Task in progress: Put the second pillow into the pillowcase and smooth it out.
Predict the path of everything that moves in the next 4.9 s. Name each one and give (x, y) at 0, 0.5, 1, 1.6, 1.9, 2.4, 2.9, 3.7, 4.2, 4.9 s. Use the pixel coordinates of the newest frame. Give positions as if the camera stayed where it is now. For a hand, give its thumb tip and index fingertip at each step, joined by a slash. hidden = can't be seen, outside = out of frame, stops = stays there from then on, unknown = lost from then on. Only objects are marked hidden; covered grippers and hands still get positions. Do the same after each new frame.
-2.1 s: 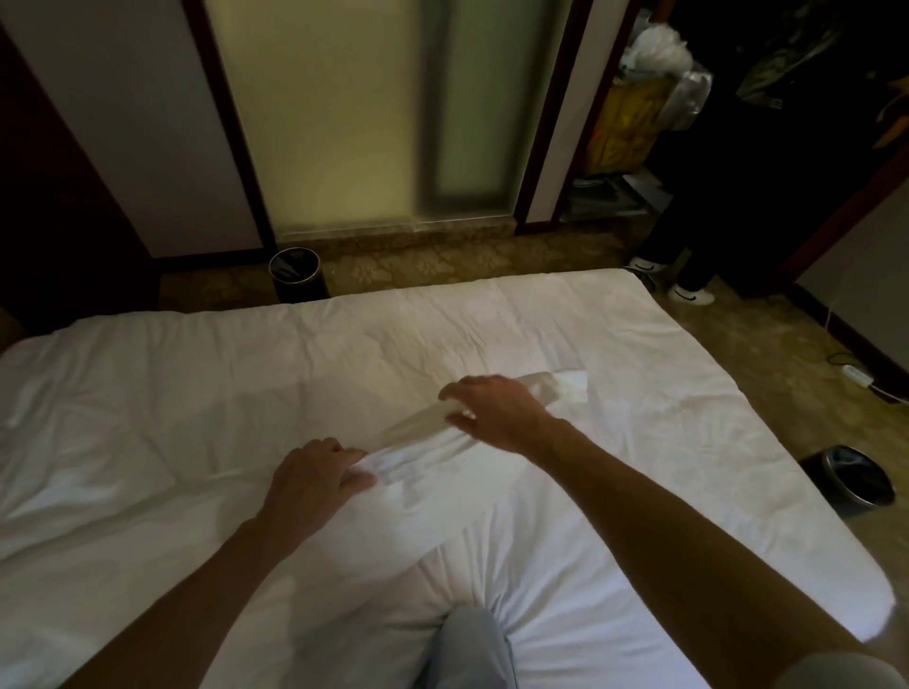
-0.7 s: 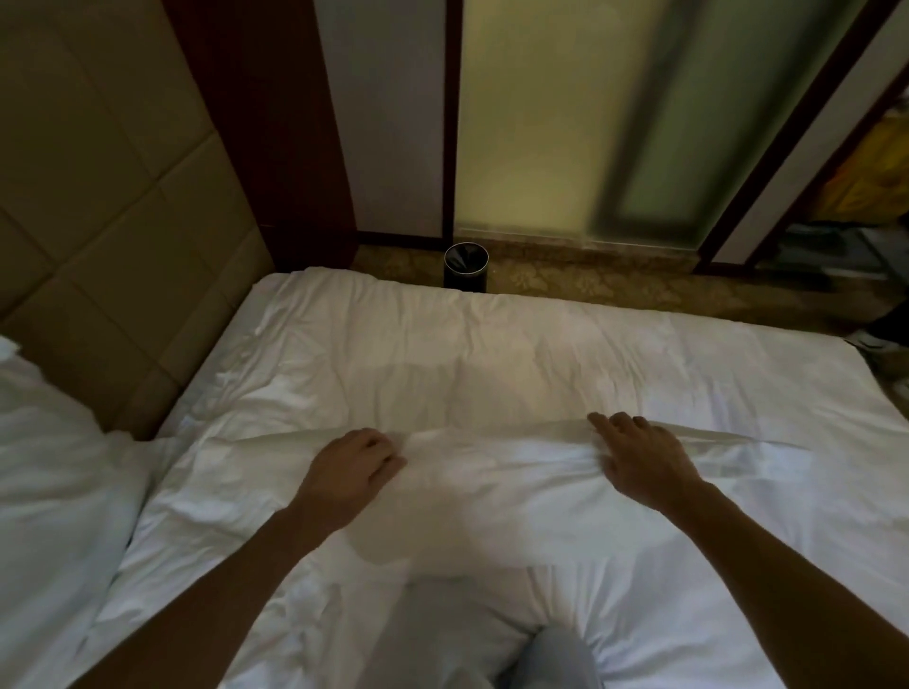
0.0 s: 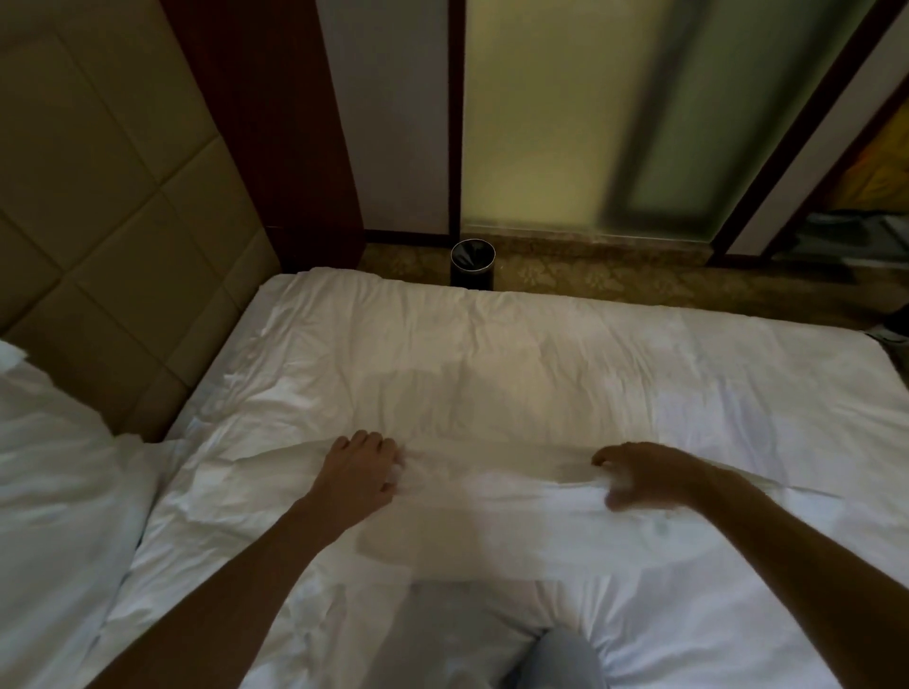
white pillow in pillowcase: (504, 509) (506, 490) (514, 464) (477, 535) (402, 509) (267, 445) (251, 401) (252, 279) (249, 238) (232, 258)
left hand: (377, 500)/(375, 473) (375, 478)/(362, 466) (364, 469)/(368, 459) (295, 574)/(303, 556) (193, 499)/(191, 513) (94, 498)/(96, 509) (132, 477)/(109, 459) (124, 342)/(94, 331) (118, 259)/(95, 244) (159, 286)/(161, 274)
right hand: (608, 503)/(595, 457) (613, 468)/(604, 445) (579, 421)/(575, 408) (576, 438)/(568, 422) (522, 362)/(509, 342) (352, 319)/(344, 308) (330, 308)/(322, 294) (331, 212)/(333, 201) (353, 175)/(356, 169) (312, 190)/(316, 191)

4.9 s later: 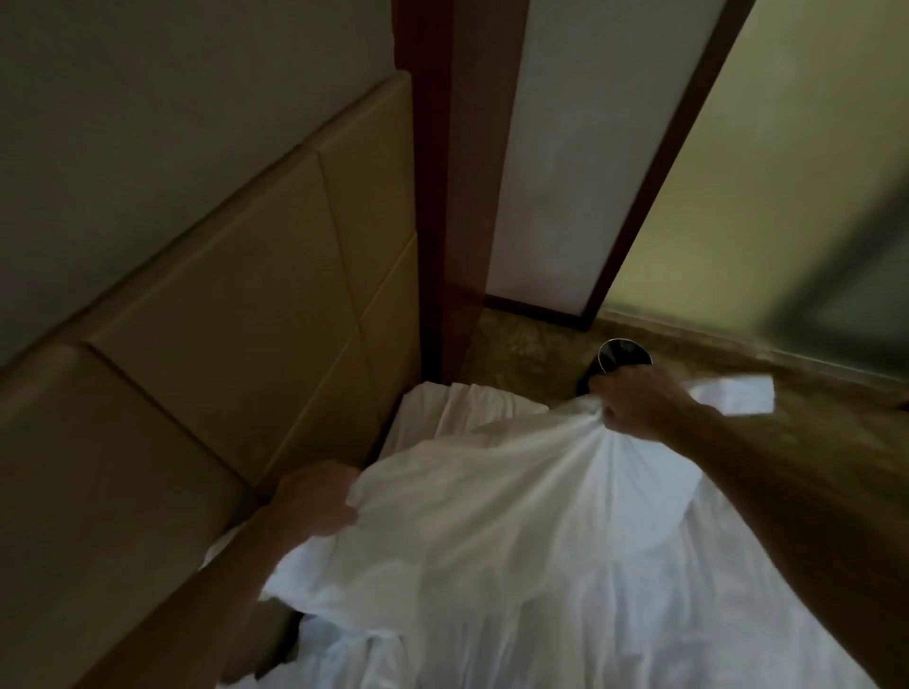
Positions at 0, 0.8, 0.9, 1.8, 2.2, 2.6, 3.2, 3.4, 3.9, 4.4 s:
white pillow in pillowcase: (497, 519) (360, 475) (358, 479) (371, 472) (365, 445) (383, 395) (386, 407) (395, 398) (389, 413) (389, 413)
right hand: (608, 401)/(605, 396) (421, 307)/(421, 304) (425, 309)/(409, 301) (405, 395)/(419, 407) (418, 381)/(410, 385) (425, 360)/(428, 356) (387, 417)/(383, 413) (296, 499)/(294, 498) outside outside

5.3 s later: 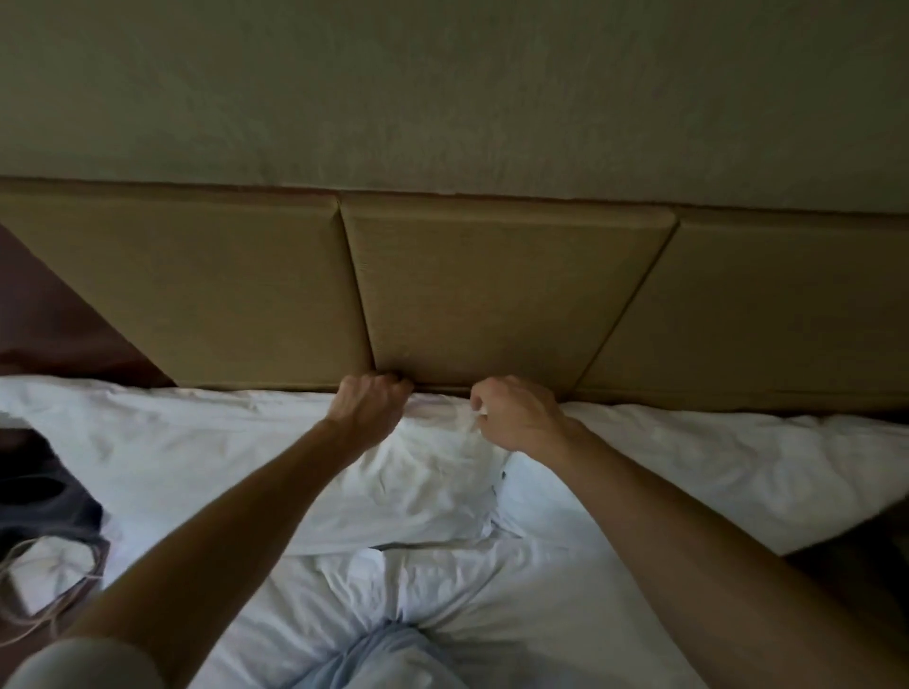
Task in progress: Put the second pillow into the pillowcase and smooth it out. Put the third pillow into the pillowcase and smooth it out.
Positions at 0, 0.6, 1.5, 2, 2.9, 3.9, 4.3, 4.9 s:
white pillow in pillowcase: (270, 472) (269, 476) (270, 482) (299, 434) stops
left hand: (388, 411)/(393, 403) (460, 413)/(464, 410) (473, 423)/(466, 404) (595, 446)/(594, 428) outside outside outside unknown
right hand: (486, 412)/(476, 407) (494, 414)/(492, 409) (489, 409)/(495, 403) (640, 477)/(651, 452) outside outside outside outside

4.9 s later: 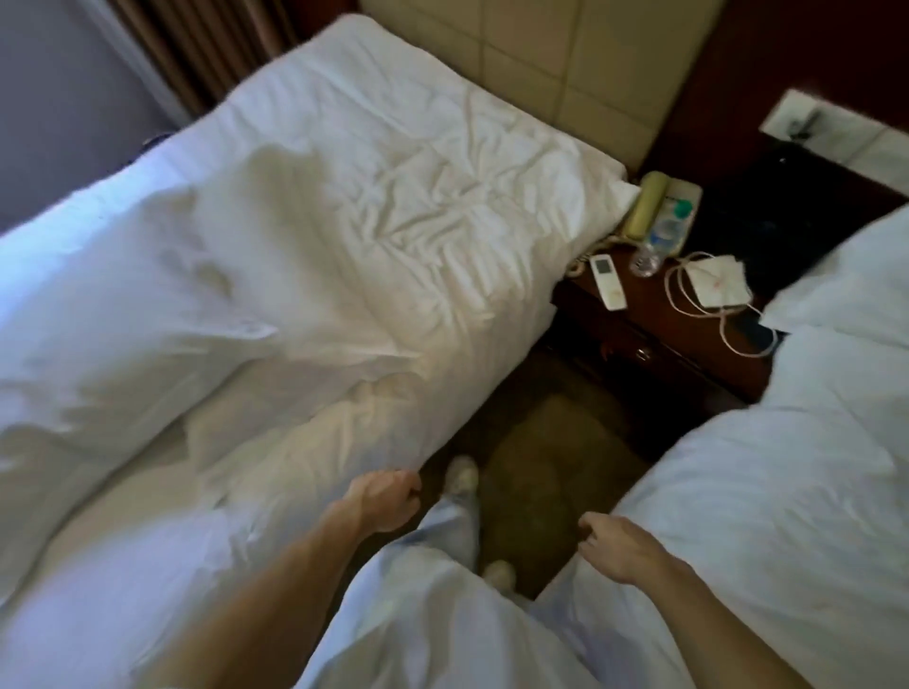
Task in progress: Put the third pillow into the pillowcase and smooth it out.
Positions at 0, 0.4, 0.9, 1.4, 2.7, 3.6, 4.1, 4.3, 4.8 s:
white pillow in pillowcase: (92, 355) (92, 355) (92, 355) (86, 371) (48, 382) (170, 302) (222, 249) (219, 220) (222, 84)
left hand: (414, 493)/(419, 485) (277, 500)/(285, 490) (165, 494)/(173, 493) (172, 438)/(179, 442) (95, 422)/(53, 380) (114, 200)/(111, 189) (139, 46)/(130, 41) outside outside
right hand: (579, 538)/(579, 519) (425, 470)/(427, 454) (260, 369)/(266, 359) (192, 330)/(213, 317) (98, 308)/(131, 301) (179, 190)/(201, 171) (172, 179)/(210, 169) (189, 119)/(202, 114) outside

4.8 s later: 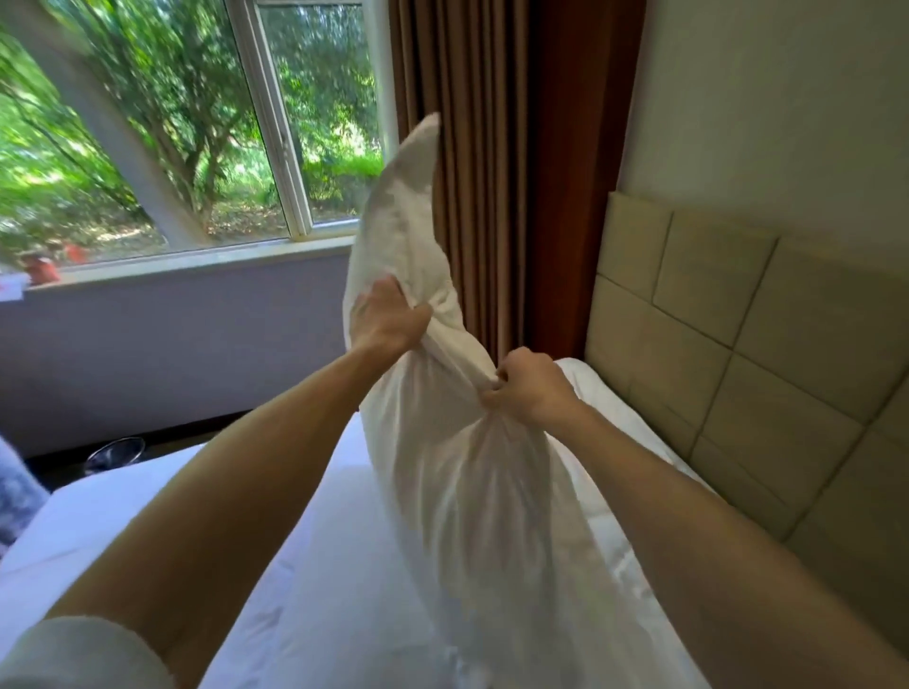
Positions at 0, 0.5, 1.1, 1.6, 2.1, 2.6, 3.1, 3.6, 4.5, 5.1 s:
white pillow in pillowcase: (462, 469) (481, 519) (452, 579) (456, 609) (457, 613) (456, 614) (442, 616) (444, 610) (453, 601) (445, 585)
left hand: (428, 300)/(407, 304) (340, 441)/(343, 454) (371, 478)/(379, 462) (352, 512)/(360, 508) (289, 477)/(275, 471) (261, 462)/(262, 450) (246, 473)/(241, 478) (425, 541)/(420, 521) (535, 566)/(528, 529) (526, 565)/(517, 527)
right hand: (485, 394)/(504, 396) (441, 426)/(437, 424) (500, 510)/(503, 509) (445, 546)/(449, 534) (433, 559)/(439, 550) (431, 559)/(437, 551) (425, 552)/(432, 545) (435, 568)/(452, 566) (637, 595)/(657, 573) (675, 595)/(702, 590)

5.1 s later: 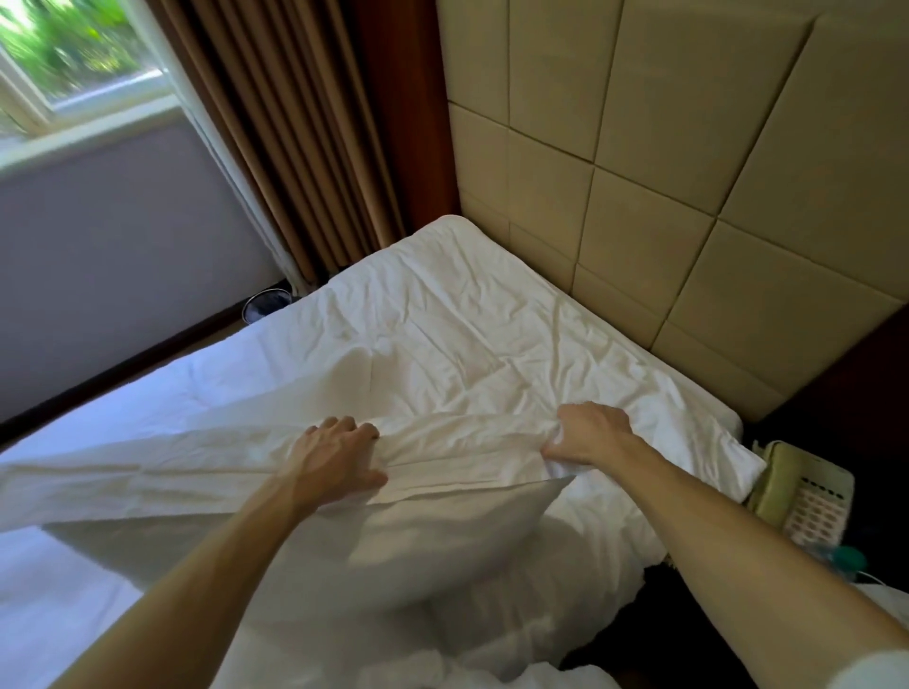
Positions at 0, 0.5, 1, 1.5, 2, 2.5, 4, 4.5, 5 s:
white pillow in pillowcase: (320, 511) (343, 514) (305, 543) (286, 538) (396, 529) (503, 517) (551, 479) (538, 496) (568, 467)
left hand: (388, 473)/(378, 434) (238, 479)/(234, 452) (203, 511)/(197, 498) (204, 442)/(194, 440) (328, 379)/(325, 378) (429, 431)/(423, 432) (464, 435)/(468, 411) (443, 448)/(451, 438) (466, 389)/(483, 379)
right hand: (543, 447)/(569, 431) (419, 478)/(396, 438) (399, 516)/(390, 520) (416, 491)/(415, 482) (542, 503)/(555, 488) (628, 544)/(612, 552) (651, 492)/(649, 481) (638, 517)/(644, 510) (669, 453)/(685, 456)

